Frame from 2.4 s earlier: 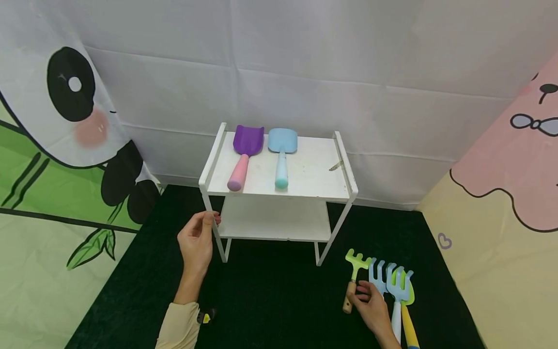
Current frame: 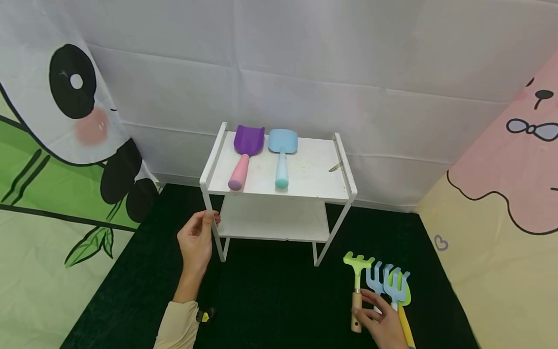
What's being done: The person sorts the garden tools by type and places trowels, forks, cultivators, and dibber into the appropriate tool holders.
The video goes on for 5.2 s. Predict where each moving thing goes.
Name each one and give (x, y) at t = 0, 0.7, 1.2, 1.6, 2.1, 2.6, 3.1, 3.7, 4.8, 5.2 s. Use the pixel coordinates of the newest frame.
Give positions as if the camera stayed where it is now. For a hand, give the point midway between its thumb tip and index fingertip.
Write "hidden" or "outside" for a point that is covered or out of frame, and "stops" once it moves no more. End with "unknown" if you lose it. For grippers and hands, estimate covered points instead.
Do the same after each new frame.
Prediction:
green hand rake with wooden handle: (357, 292) (350, 294) (337, 288) (326, 281) (311, 267) (299, 253) (287, 238) (276, 223) (255, 207) (252, 205)
right hand: (348, 297) (341, 300) (330, 293) (318, 287) (304, 273) (292, 259) (281, 245) (269, 229) (247, 214) (243, 210)

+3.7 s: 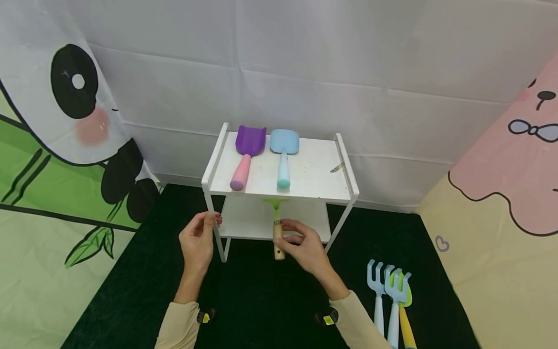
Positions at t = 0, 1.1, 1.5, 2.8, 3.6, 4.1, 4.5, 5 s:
green hand rake with wooden handle: (277, 224) (256, 208) (253, 205) (248, 203) stops
right hand: (270, 230) (248, 214) (244, 211) (242, 208) (253, 214) (263, 222) (272, 228) (285, 236)

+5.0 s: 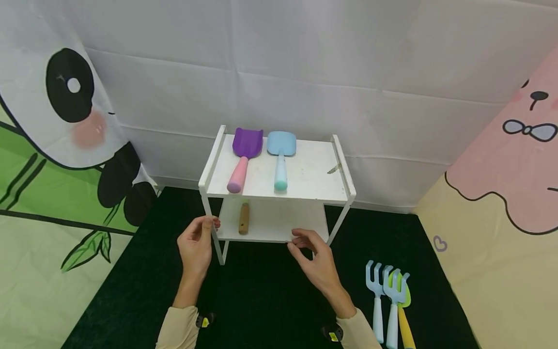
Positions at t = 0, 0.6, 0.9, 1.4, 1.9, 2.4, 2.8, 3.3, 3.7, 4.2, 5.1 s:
right hand: (283, 238) (299, 251) (307, 256) (323, 263) (337, 271) (352, 279) (364, 289) (379, 304) (387, 313) (384, 316) (378, 317)

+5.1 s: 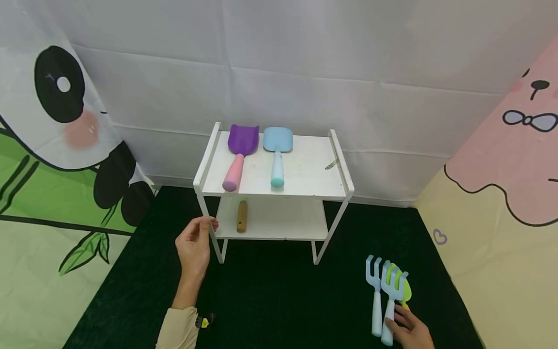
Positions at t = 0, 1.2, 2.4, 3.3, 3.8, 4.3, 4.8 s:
light blue garden fork: (391, 302) (379, 294) (352, 286) (321, 275) (311, 262) (301, 248) (293, 233)
right hand: (379, 311) (369, 304) (344, 296) (315, 286) (306, 274) (296, 260) (286, 245)

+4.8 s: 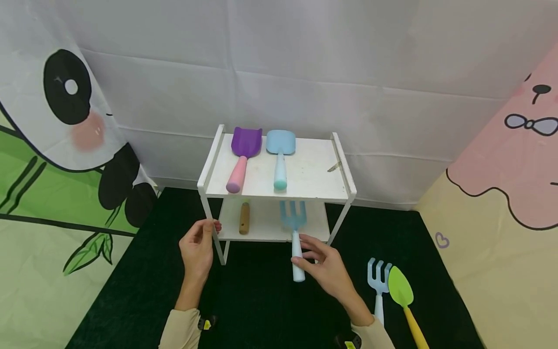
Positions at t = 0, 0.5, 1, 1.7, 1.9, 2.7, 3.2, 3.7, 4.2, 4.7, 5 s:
light blue garden fork: (296, 235) (289, 223) (280, 211) (279, 206) stops
right hand: (289, 247) (282, 233) (272, 220) (270, 214) (271, 212) (269, 211) (272, 214) (280, 222) (289, 233) (302, 245) (309, 253)

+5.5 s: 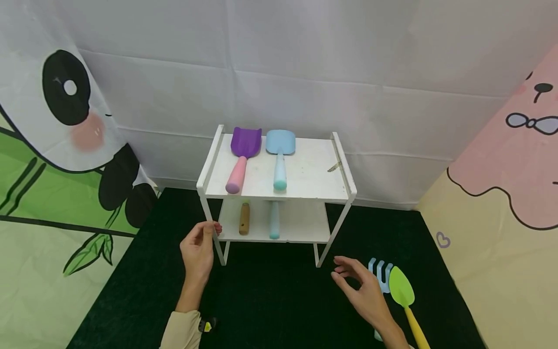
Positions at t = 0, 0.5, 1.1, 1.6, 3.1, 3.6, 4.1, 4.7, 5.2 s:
green trowel with yellow handle: (407, 308) (407, 308) (407, 308) (407, 308) hidden hidden (394, 301) (387, 294) (381, 286)
right hand: (326, 266) (341, 273) (363, 284) (386, 301) unknown

